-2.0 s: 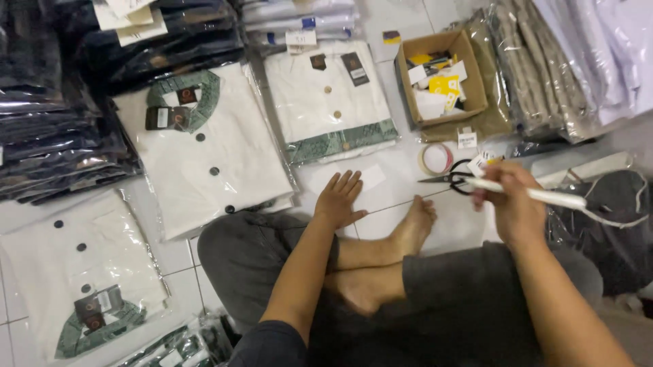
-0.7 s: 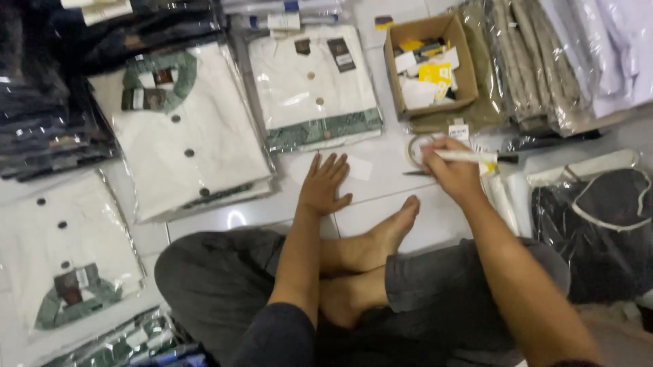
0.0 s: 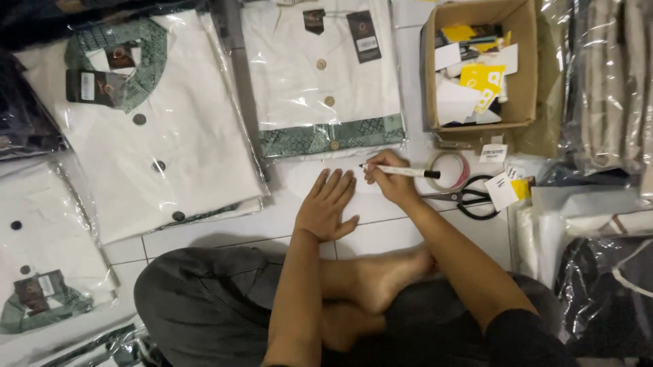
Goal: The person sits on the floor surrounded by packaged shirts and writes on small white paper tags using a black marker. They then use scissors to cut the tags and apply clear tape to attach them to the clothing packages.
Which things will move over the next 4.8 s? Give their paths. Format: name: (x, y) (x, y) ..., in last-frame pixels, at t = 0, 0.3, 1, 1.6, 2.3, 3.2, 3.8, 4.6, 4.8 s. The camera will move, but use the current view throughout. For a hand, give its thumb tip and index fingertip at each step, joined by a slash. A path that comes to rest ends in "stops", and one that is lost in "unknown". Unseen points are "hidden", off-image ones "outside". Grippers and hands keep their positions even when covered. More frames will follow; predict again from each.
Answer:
white marker with black cap: (401, 170) (408, 174) (399, 178) (400, 178) (400, 181) (399, 177) (406, 182) stops
left hand: (356, 221)/(355, 182) (359, 227)/(361, 187) (360, 221)/(364, 188) (360, 222)/(364, 188) stops
right hand: (371, 169)/(368, 166) (376, 175)/(374, 168) (366, 179)/(369, 181) (367, 176)/(372, 181) (366, 178)/(373, 185) (366, 177)/(372, 183) (372, 181)/(379, 186) stops

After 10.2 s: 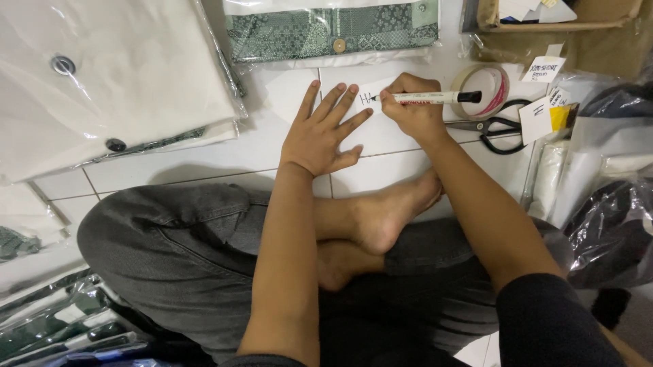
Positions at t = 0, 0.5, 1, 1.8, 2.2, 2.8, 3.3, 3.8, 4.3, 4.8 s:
white marker with black cap: (426, 97) (435, 92) (428, 90) (434, 92) (430, 90) (433, 92) (436, 94) stops
right hand: (381, 93)/(392, 104) (388, 85)/(398, 97) (382, 84)/(391, 97) (388, 90)/(401, 101) (385, 86)/(398, 99) (388, 86)/(399, 98) (391, 91)/(401, 102) (393, 83)/(404, 97) (392, 91)/(401, 96) (395, 95)/(404, 97)

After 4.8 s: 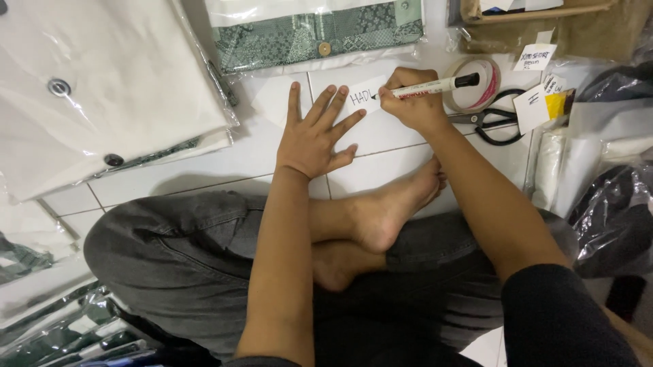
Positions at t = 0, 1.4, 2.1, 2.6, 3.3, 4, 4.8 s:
white marker with black cap: (426, 88) (412, 96) (424, 87) (426, 90) (417, 92) stops
right hand: (384, 94)/(393, 95) (373, 93)/(378, 98) (377, 86)/(385, 93) (381, 85)/(387, 89) (376, 85)/(381, 91) stops

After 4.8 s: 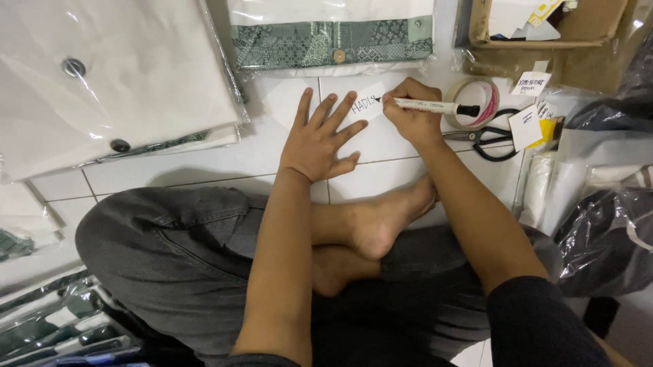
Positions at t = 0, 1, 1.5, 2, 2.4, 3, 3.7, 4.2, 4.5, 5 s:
white marker with black cap: (428, 105) (428, 103) (443, 103) (428, 105) (429, 106) (431, 102) stops
right hand: (387, 95)/(393, 103) (389, 93)/(395, 99) (400, 94)/(404, 98) (392, 96)/(396, 100) stops

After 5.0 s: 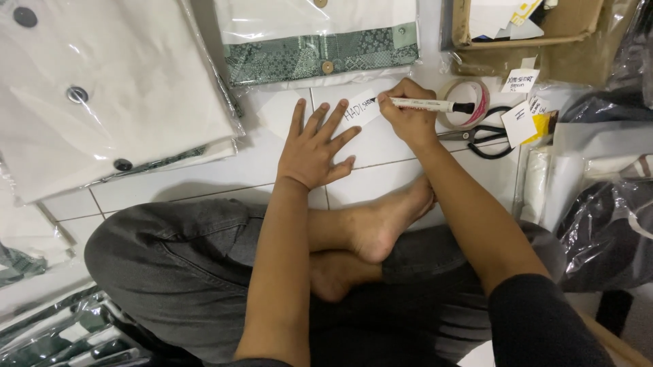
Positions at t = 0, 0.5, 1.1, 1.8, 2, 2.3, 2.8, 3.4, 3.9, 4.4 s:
white marker with black cap: (423, 104) (423, 103) (428, 100) (422, 101) (423, 103) (422, 103) (429, 104) (425, 107) (423, 102) (436, 95)

